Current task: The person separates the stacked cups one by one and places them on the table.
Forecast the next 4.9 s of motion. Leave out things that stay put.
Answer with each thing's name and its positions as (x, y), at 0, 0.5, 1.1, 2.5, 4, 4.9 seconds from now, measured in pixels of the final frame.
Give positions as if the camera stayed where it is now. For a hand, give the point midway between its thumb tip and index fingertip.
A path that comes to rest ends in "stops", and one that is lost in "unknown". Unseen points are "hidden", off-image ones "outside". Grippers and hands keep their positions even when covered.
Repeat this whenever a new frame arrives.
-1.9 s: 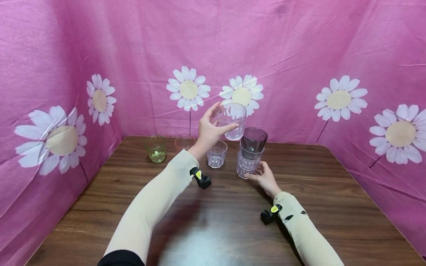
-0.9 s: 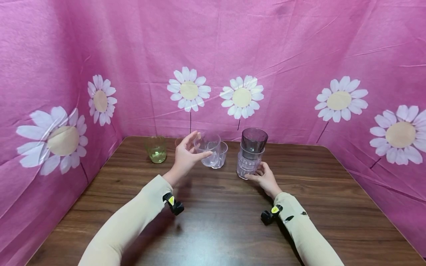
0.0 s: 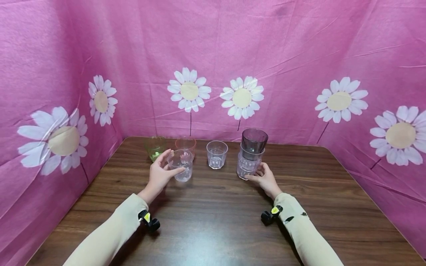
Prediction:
clear round plastic cup: (181, 166) (166, 169) (150, 171) (147, 172) stops
left hand: (180, 160) (163, 163) (147, 167) (143, 167) (186, 135) (226, 138)

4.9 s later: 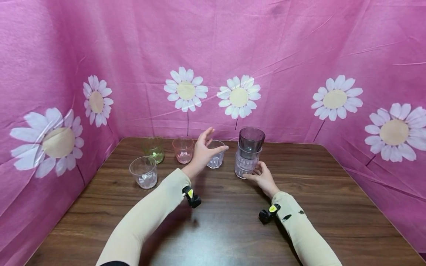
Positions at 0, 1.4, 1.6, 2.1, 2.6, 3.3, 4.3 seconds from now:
dark gray plastic cup: (251, 142) (252, 142) (252, 142) (252, 141) (252, 137) (246, 134) (227, 145)
left hand: (224, 137) (254, 136) (254, 136) (255, 136) (255, 131) (249, 127) (228, 139)

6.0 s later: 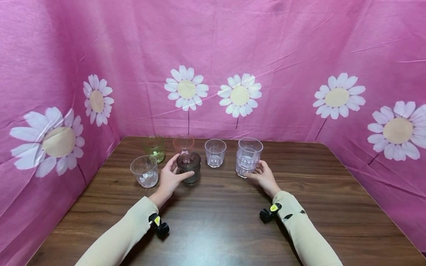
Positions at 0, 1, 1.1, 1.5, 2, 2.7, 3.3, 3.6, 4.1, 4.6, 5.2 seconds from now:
left hand: (189, 164) (183, 170) (183, 170) (183, 170) (182, 164) (188, 140) (218, 138) (232, 140) (248, 141) (254, 144) (254, 146)

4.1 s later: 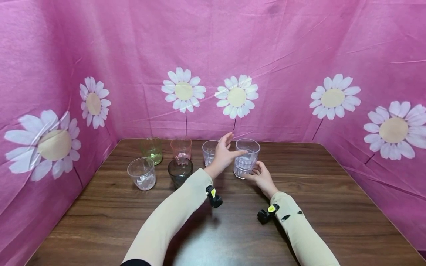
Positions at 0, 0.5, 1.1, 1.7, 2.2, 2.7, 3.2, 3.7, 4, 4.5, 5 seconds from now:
clear faceted plastic cup: (247, 154) (247, 154) (247, 154) (247, 153) (247, 149) (244, 146) (237, 151) (230, 159) (226, 167) (222, 177) (221, 178)
left hand: (245, 142) (251, 145) (251, 146) (251, 146) (251, 142) (248, 138) (240, 145) (232, 153) (229, 161) (225, 171) (224, 173)

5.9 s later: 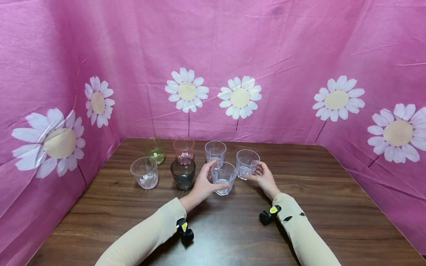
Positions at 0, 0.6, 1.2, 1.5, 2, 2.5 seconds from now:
clear faceted plastic cup: (247, 165) (247, 165) (247, 165) (249, 164) (255, 157) (256, 152)
left hand: (226, 174) (222, 166) (205, 165) (197, 168) (193, 175) (194, 185)
right hand: (255, 170) (255, 169) (255, 170) (256, 169) (262, 162) (264, 156)

